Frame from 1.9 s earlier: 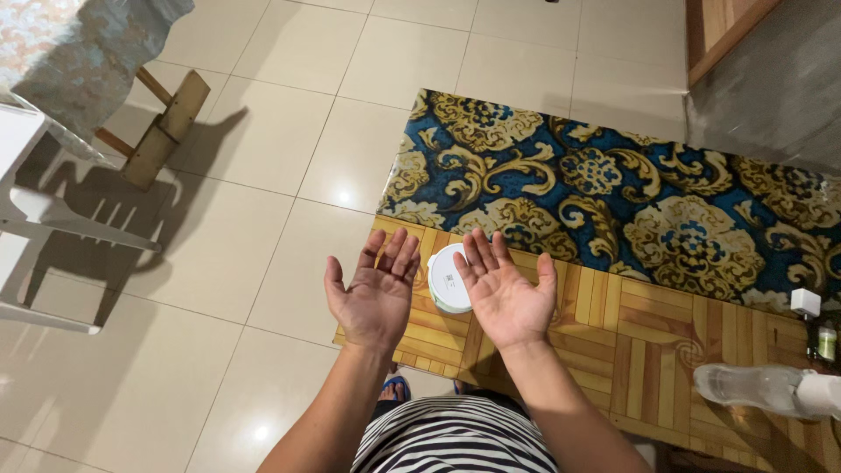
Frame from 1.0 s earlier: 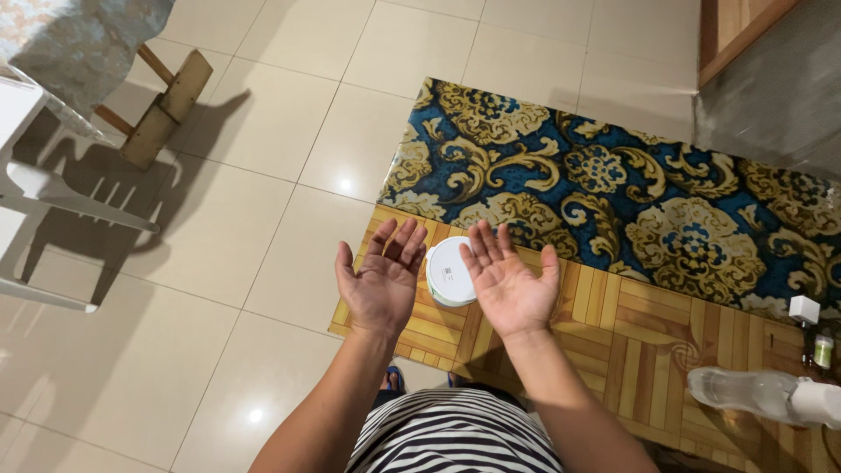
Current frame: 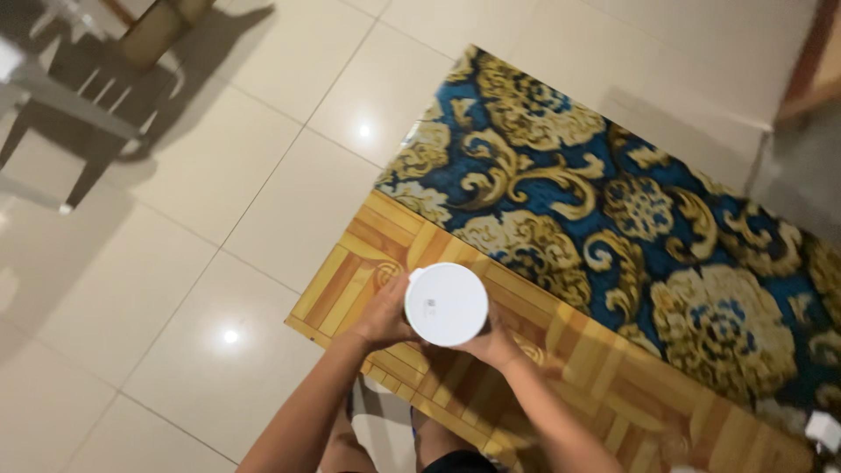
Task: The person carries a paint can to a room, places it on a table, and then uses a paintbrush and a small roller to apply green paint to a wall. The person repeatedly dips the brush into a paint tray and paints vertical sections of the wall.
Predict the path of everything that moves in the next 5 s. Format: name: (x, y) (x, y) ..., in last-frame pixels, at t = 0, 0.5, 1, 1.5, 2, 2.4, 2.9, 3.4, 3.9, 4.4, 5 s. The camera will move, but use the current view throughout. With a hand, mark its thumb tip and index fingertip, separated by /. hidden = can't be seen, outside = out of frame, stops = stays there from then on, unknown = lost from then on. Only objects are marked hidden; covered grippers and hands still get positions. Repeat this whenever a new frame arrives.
paint can with white lid: (445, 305) (383, 329) (244, 440) outside outside outside outside outside outside outside outside
left hand: (425, 344)/(424, 273) (359, 395)/(341, 293) outside/(191, 401) outside outside outside outside outside outside outside outside
right hand: (440, 340)/(462, 289) (389, 381)/(398, 317) outside/(272, 383) outside outside outside outside outside outside outside outside

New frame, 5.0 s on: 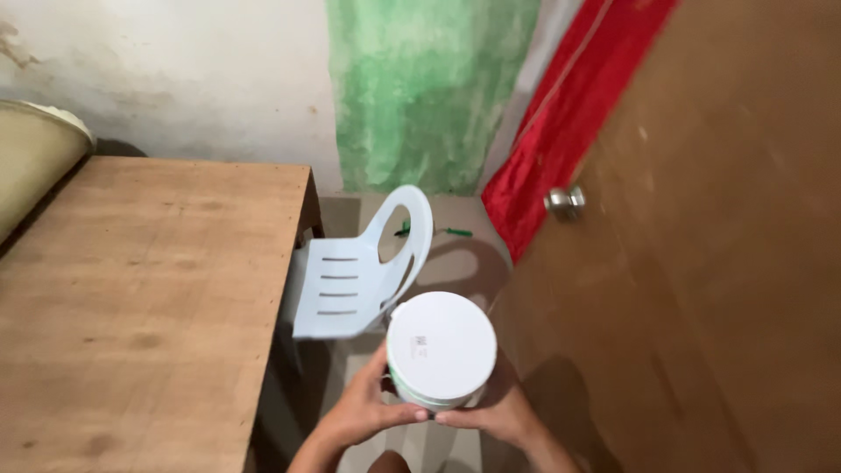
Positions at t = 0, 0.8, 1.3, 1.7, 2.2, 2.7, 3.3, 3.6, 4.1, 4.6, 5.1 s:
paint can with white lid: (440, 349) (425, 71) (410, 79) (395, 76) (382, 93) (426, 39) stops
left hand: (427, 415)/(410, 331) (428, 149)/(390, 129) (416, 161)/(383, 148) (404, 150)/(378, 142) (393, 156)/(374, 156) (484, 128)/(462, 111) (679, 14)/outside outside outside outside outside
right hand: (442, 418)/(461, 336) (437, 145)/(421, 116) (423, 149)/(406, 122) (408, 132)/(389, 110) (398, 135)/(383, 116) (523, 121)/(518, 99) (791, 14)/outside outside outside (703, 10)/outside (596, 20)/(600, 1)

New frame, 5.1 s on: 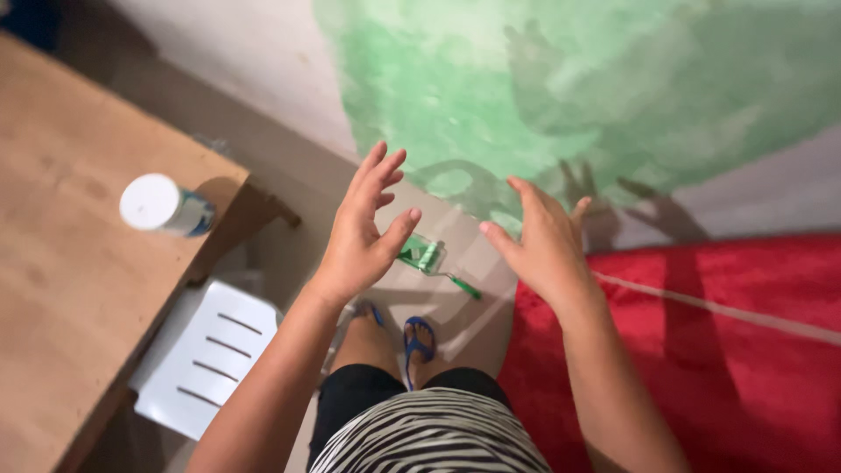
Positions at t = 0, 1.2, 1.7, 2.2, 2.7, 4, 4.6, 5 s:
clear plastic paint tray: (420, 254) (420, 254) (420, 254) (420, 254) (420, 254) (347, 249) (212, 277) (153, 305)
paintbrush with green and black handle: (407, 254) (407, 254) (407, 254) (407, 254) (362, 200) (319, 243) (166, 282) (115, 306)
small paint roller with green handle: (447, 273) (447, 273) (447, 273) (391, 221) (395, 220) (367, 240) (97, 225) (94, 214)
left hand: (414, 216)/(400, 155) (367, 255)/(366, 251) (368, 246)/(371, 247) (363, 227)/(357, 225) (350, 214)/(343, 208) (307, 262)/(306, 262) (174, 312)/(174, 313) (116, 342)/(120, 345)
right hand: (486, 227)/(514, 180) (466, 266)/(476, 247) (434, 261)/(437, 254) (428, 247)/(430, 237) (430, 245)/(430, 243) (425, 266)/(417, 247) (239, 234)/(235, 225) (214, 224)/(217, 218)

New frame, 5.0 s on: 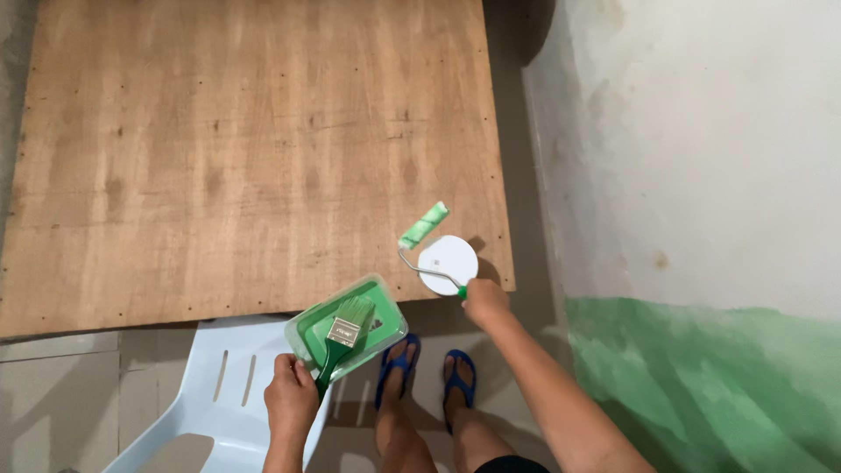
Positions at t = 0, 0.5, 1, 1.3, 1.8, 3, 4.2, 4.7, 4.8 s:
clear plastic paint tray: (347, 328) (349, 281) (359, 265) (380, 265) (477, 275) outside outside outside outside
paintbrush with green and black handle: (339, 342) (339, 290) (348, 275) (369, 272) (449, 276) outside hidden hidden outside
small paint roller with green handle: (423, 264) (447, 273) (457, 275) (472, 287) hidden (615, 438) stops
left hand: (301, 360)/(299, 361) (299, 302)/(296, 302) (305, 285)/(304, 285) (323, 275)/(321, 273) (403, 243)/(400, 249) outside unknown
right hand: (466, 304)/(471, 298) (480, 294)/(479, 294) (486, 297)/(487, 289) (471, 292)/(485, 274) (538, 295)/(517, 269) outside outside outside outside

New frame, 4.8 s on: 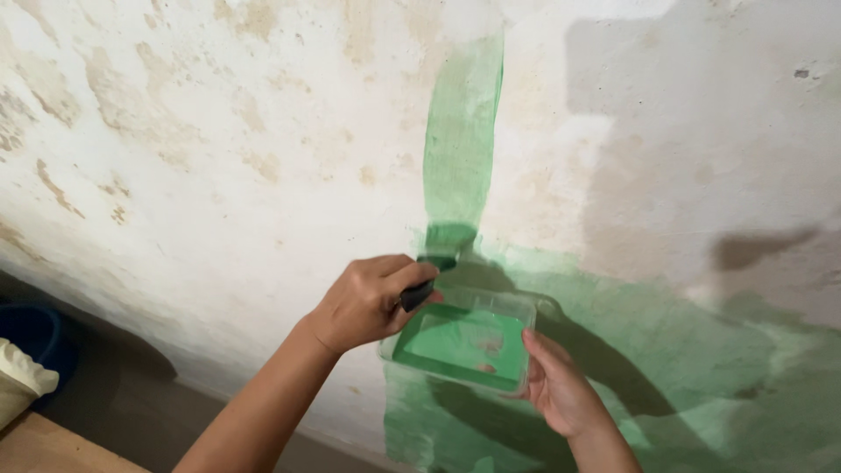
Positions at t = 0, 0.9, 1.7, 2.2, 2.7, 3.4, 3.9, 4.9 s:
clear plastic paint tray: (460, 340) (464, 341) (430, 334) (415, 348) (431, 363) (450, 361) (442, 348) (476, 345)
paintbrush with green and black handle: (438, 264) (407, 175) (368, 67) (355, 238) (353, 240) (431, 368) (396, 315) (452, 133)
left hand: (440, 290)/(435, 269) (398, 199)/(397, 178) (363, 107)/(354, 81) (344, 239)/(367, 235) (358, 281)/(353, 261) (440, 393)/(430, 369) (345, 298)/(361, 302) (440, 166)/(438, 147)
right hand: (531, 332)/(503, 331) (536, 336)/(506, 332) (502, 337)/(477, 329) (485, 353)/(460, 344) (502, 360)/(478, 351) (511, 347)/(485, 334) (519, 328)/(487, 326) (553, 325)/(518, 329)

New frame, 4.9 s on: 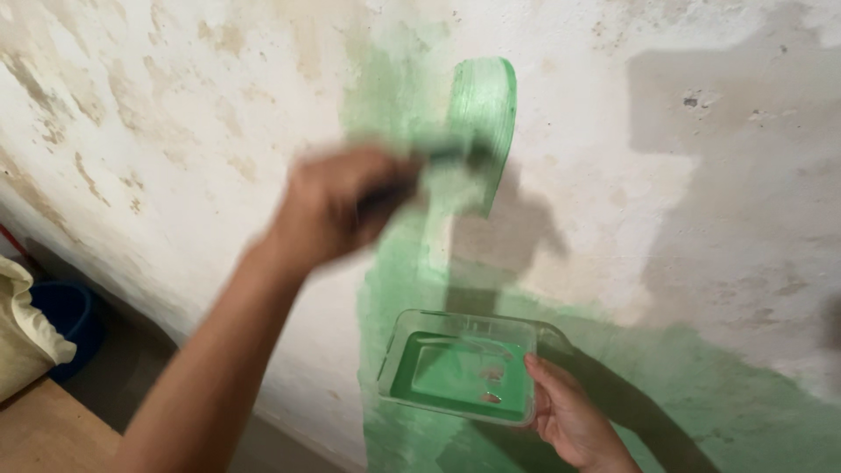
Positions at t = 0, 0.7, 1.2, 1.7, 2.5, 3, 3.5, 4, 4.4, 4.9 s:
clear plastic paint tray: (460, 368) (474, 360) (482, 368) (466, 359) (464, 364) (448, 359) (454, 381) (474, 401) (486, 397) (502, 399)
paintbrush with green and black handle: (434, 160) (425, 125) (445, 310) (427, 171) (404, 249) (360, 71) (378, 234) (398, 317) (427, 138) (417, 325)
left hand: (422, 188)/(419, 171) (416, 165)/(407, 148) (442, 343)/(442, 320) (405, 223)/(414, 205) (396, 291)/(394, 272) (354, 141)/(336, 119) (373, 258)/(371, 259) (399, 340)/(396, 321) (414, 189)/(404, 165) (403, 348)/(405, 330)
right hand: (538, 358)/(505, 359) (553, 355)/(522, 351) (549, 358)/(520, 356) (544, 359)/(517, 355) (533, 352)/(511, 350) (519, 349)/(493, 349) (522, 368)/(496, 364) (542, 395)/(517, 386) (561, 401)/(534, 388) (581, 415)/(554, 393)

